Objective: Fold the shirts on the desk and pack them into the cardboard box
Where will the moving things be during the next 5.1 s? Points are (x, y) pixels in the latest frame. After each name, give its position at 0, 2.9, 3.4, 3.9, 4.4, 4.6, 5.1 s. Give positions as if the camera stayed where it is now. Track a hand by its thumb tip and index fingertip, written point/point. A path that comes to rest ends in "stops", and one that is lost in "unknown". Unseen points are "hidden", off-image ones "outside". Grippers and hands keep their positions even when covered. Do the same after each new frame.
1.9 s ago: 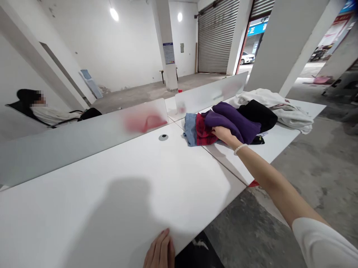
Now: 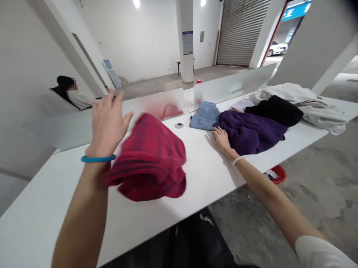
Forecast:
red plaid shirt: (152, 160) (139, 191) (177, 214) (180, 203) (144, 160) (154, 184) (161, 195)
left hand: (132, 111)/(125, 97) (121, 211)/(119, 199) outside (177, 179)/(176, 165) unknown
right hand: (214, 136)/(210, 134) (209, 169)/(209, 155) (190, 144)/(190, 142) (187, 139)/(180, 145) (179, 76)/(176, 72) (170, 110)/(170, 107) (165, 171)/(163, 160)

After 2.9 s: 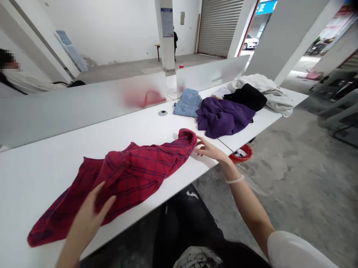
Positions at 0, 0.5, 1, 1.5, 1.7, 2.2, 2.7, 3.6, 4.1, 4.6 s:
red plaid shirt: (126, 179) (166, 192) (169, 182) (125, 145) (142, 168) (151, 180) (154, 175) (144, 176) (148, 170) (149, 176)
left hand: (109, 197)/(104, 187) (199, 261)/(205, 235) (166, 159)/(163, 147) unknown
right hand: (194, 149)/(193, 137) (176, 128)/(175, 126) (173, 120)/(167, 125) (162, 50)/(158, 44) (153, 91)/(153, 88) (152, 156)/(149, 147) (148, 137)/(148, 130) (156, 140)/(154, 136) (193, 160)/(191, 154) (209, 172)/(212, 163)

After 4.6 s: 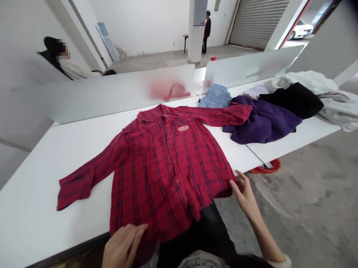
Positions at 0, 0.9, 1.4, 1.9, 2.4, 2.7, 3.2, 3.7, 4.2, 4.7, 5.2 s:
red plaid shirt: (168, 171) (160, 157) (160, 157) (160, 157) (160, 157) (160, 157) (160, 157) (160, 157) (152, 156) stops
left hand: (141, 236)/(147, 228) (127, 174)/(129, 169) (147, 126)/(143, 121) (133, 128)/(130, 125) (135, 130)/(130, 125) (135, 130)/(130, 125) (134, 129)/(135, 126) (135, 124)/(138, 125) (141, 120)/(143, 119) (155, 125)/(151, 132) (147, 122)/(148, 125)
right hand: (232, 181)/(236, 171) (183, 182)/(177, 173) (174, 187)/(168, 171) (169, 190)/(163, 175) (182, 175)/(180, 160) (177, 180)/(177, 165) (160, 184)/(153, 177) (159, 181)/(153, 175) (160, 179)/(157, 183) (159, 180)/(155, 182) (153, 186)/(152, 174)

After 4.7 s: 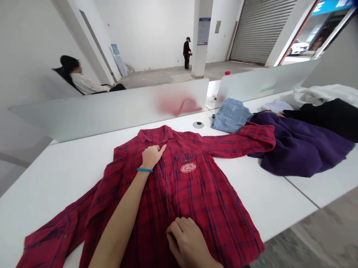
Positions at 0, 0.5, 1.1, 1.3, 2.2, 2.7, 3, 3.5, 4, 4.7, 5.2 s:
left hand: (165, 146)/(161, 154) (156, 142)/(157, 145) (155, 142)/(157, 144) (156, 146)/(156, 144) (154, 140)/(155, 140) (159, 142)/(159, 143) (159, 143)/(160, 144) (162, 145)/(160, 145) (169, 165)/(164, 167) (158, 180)/(160, 178) (157, 177)/(158, 175)
right hand: (174, 230)/(169, 235) (165, 241)/(165, 221) (168, 240)/(167, 218) (168, 241)/(166, 219) (173, 239)/(165, 222) (170, 240)/(166, 224) (170, 242)/(166, 224) (170, 241)/(165, 225) (179, 232)/(174, 223) (181, 229)/(174, 208) (186, 226)/(177, 208)

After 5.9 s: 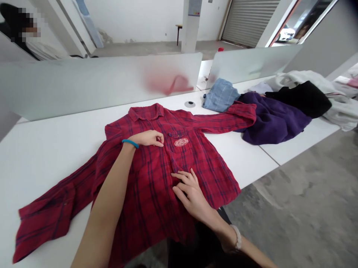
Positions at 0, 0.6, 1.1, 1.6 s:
left hand: (165, 147)/(163, 146) (143, 126)/(148, 120) (151, 121)/(148, 118) (146, 117)/(146, 116)
right hand: (173, 189)/(173, 196) (178, 190)/(171, 179) (178, 187)/(168, 184) (177, 185)/(171, 190)

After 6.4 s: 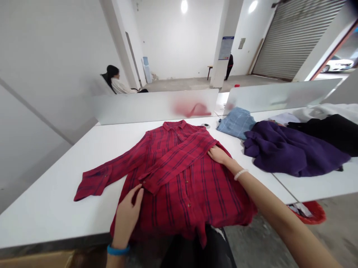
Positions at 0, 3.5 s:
red plaid shirt: (182, 176) (188, 198)

